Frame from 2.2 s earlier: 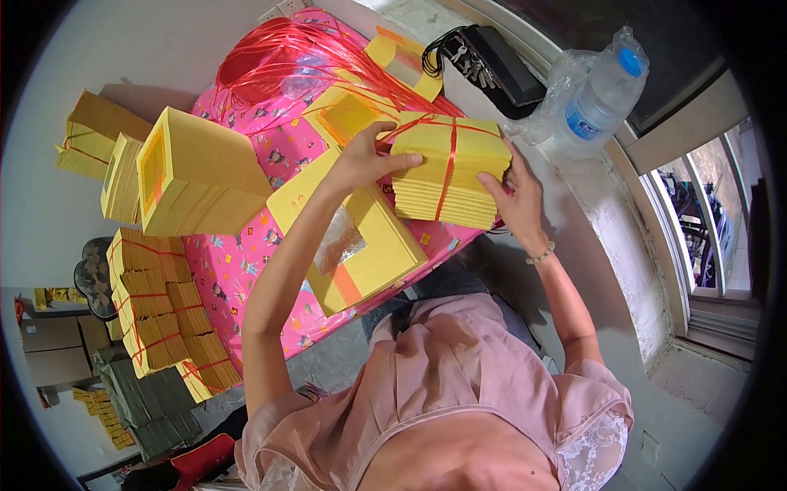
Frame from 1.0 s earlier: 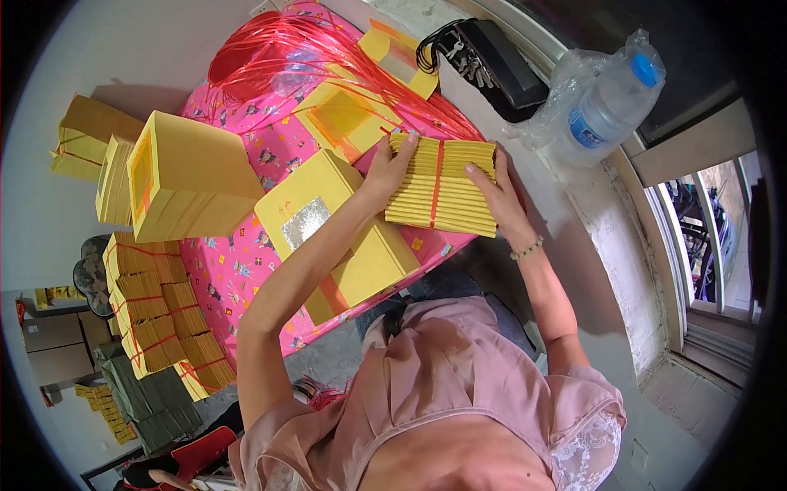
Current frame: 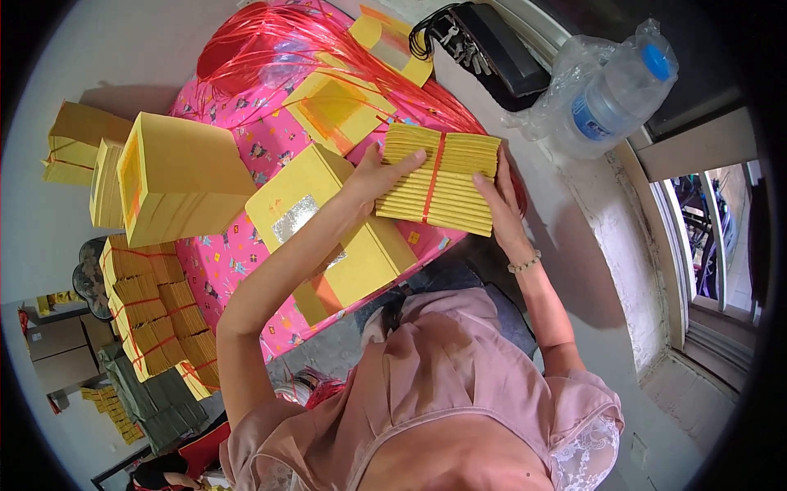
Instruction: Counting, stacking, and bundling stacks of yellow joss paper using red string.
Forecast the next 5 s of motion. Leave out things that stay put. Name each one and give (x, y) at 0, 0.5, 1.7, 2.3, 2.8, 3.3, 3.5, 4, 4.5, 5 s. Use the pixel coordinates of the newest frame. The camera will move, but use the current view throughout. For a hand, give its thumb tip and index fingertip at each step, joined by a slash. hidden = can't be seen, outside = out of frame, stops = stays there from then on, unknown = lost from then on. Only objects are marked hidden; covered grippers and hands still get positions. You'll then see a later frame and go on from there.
yellow joss paper bundle tied with red string: (438, 178) (440, 179) (436, 175) (436, 174) (438, 173) (439, 174) (439, 174) (437, 173) (440, 164) (439, 154)
left hand: (421, 150)/(384, 144) (427, 156)/(395, 141) (467, 232)/(480, 190) (399, 184)/(387, 155) (401, 166)/(390, 152) (413, 169)/(391, 149) (415, 170)/(385, 146) (408, 144)/(412, 155) (381, 130)/(389, 127) (398, 178)/(378, 122)
right hand: (485, 169)/(498, 144) (482, 174)/(493, 143) (494, 183)/(497, 179) (465, 218)/(500, 179) (477, 194)/(503, 163) (481, 192)/(502, 161) (492, 175)/(501, 153) (484, 187)/(488, 169) (478, 215)/(506, 161) (468, 207)/(504, 156)

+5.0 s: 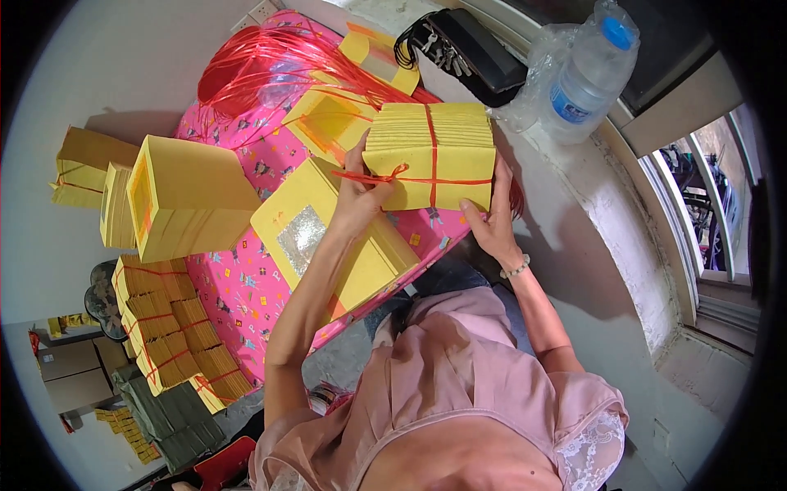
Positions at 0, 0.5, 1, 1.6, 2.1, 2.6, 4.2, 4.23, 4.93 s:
left hand: (394, 182)/(371, 131) (407, 184)/(375, 151) (405, 167)/(370, 147) (404, 151)/(386, 144) (408, 153)/(390, 143) (404, 138)/(405, 144) (401, 139)/(396, 134) (401, 140)/(396, 134) (402, 133)/(398, 138)
right hand: (463, 204)/(493, 151) (467, 203)/(490, 172) (470, 191)/(488, 163) (464, 173)/(485, 149) (462, 179)/(482, 149) (490, 161)/(479, 145) (478, 151)/(467, 137) (478, 151)/(466, 137) (460, 150)/(460, 133)

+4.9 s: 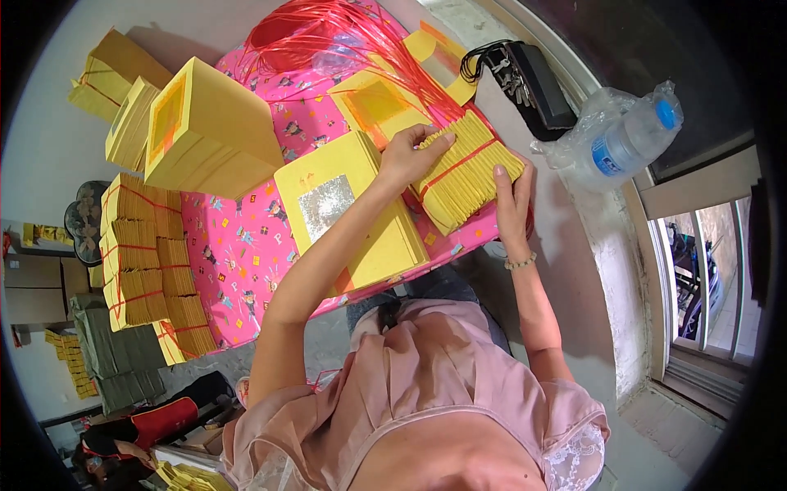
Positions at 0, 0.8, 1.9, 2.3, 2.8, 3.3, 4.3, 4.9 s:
yellow joss paper bundle tied with red string: (467, 172) (481, 147) (227, 289) (210, 301) (199, 252) (179, 216) (168, 221) (168, 221)
left hand: (451, 137)/(441, 140) (433, 106)/(446, 110) (217, 277)/(204, 276) (252, 305)/(210, 341) (215, 262)/(214, 279) (184, 222)/(187, 233) (187, 189)/(208, 177) (180, 183)/(202, 174)
right hand: (501, 168)/(503, 153) (491, 198)/(545, 163) (232, 266)/(254, 279) (300, 201)/(293, 200) (411, 173)/(404, 165) (412, 193)/(405, 186) (330, 184)/(319, 182) (265, 144)/(261, 132)

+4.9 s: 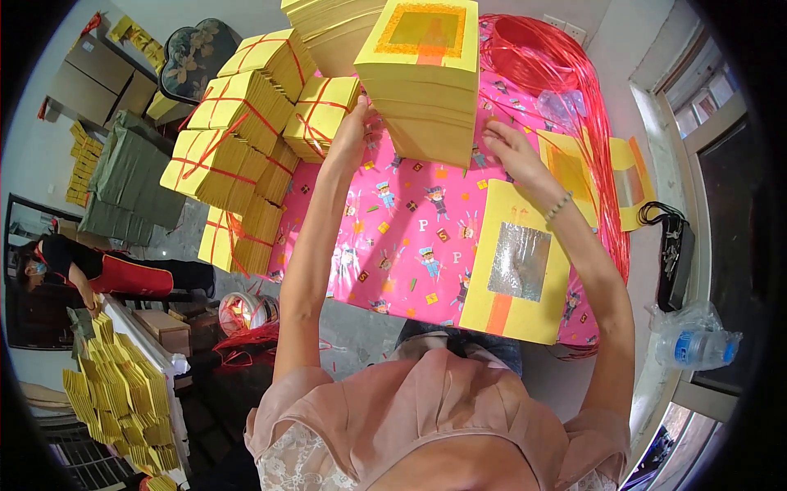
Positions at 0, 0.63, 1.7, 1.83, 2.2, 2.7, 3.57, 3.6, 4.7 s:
stack of gold-foil joss paper: (418, 52) (426, 50) (422, 51) (425, 51) (419, 61) (382, 228) (413, 230) stops
left hand: (362, 95)/(386, 104) (362, 77)/(391, 87) (354, 27)/(401, 49) (370, 26)/(401, 49) (350, 44)/(376, 51) (304, 244)/(336, 223) (355, 246)/(374, 238) (354, 246)/(374, 237) (330, 132)/(313, 142)
right hand: (486, 139)/(481, 122) (481, 130)/(474, 117) (498, 37)/(476, 65) (492, 31)/(469, 53) (489, 53)/(467, 61) (414, 265)/(436, 230) (439, 301)/(432, 302) (436, 306)/(432, 302) (480, 341)/(475, 329)

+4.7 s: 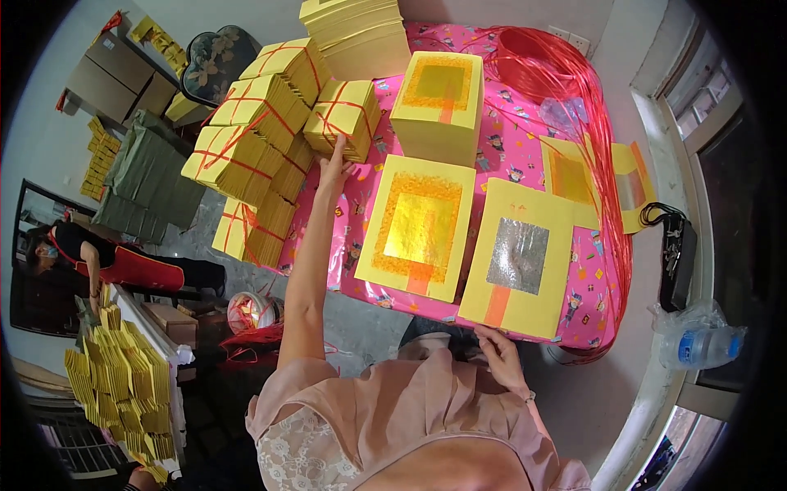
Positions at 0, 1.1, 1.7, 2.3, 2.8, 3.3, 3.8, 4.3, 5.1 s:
left hand: (343, 136)/(327, 146) (361, 194)/(381, 201) (370, 205)/(369, 190) (461, 314)/(487, 295) (478, 313)/(482, 297) (478, 307)/(481, 297) (480, 305)/(480, 297) (484, 294)/(476, 282) (475, 315)/(505, 293)
right hand: (482, 340)/(478, 328) (561, 315)/(558, 302) (570, 313)/(575, 295) (535, 333)/(546, 307) (541, 321)/(543, 315) (541, 317)/(543, 314) (542, 317)/(546, 317) (538, 319)/(547, 307) (537, 311)/(564, 266)

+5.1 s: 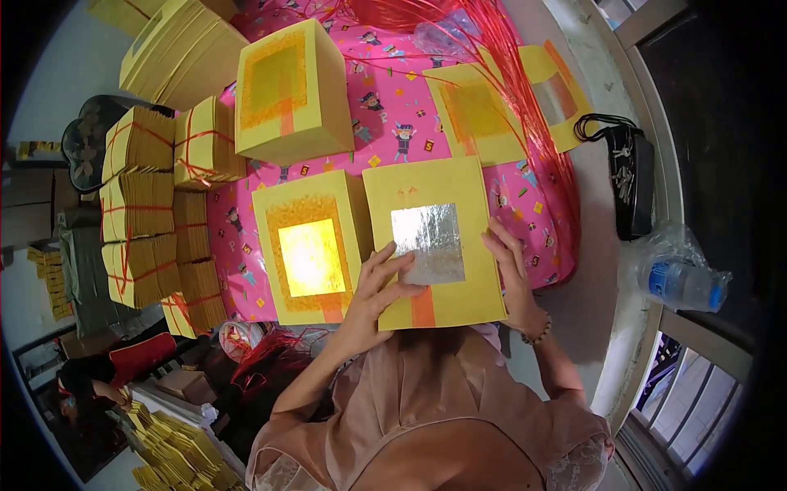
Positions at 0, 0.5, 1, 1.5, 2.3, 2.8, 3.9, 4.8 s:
thin sheaf of silver-foil joss paper: (430, 243) (430, 242) (435, 235) (445, 236) (430, 224) (439, 229) (479, 249) (488, 276)
left hand: (403, 315)/(423, 290) (418, 315)/(427, 292) (411, 305)/(428, 290) (403, 292)/(402, 275) (377, 263)/(368, 242) (385, 268)/(379, 241) (432, 250)/(444, 224) (468, 301)/(471, 260)
right hand: (467, 293)/(484, 238) (463, 298)/(478, 239) (477, 286)/(479, 248) (522, 261)/(527, 246) (537, 229)/(547, 190) (537, 219)/(523, 190) (494, 276)/(505, 233) (493, 301)/(517, 262)

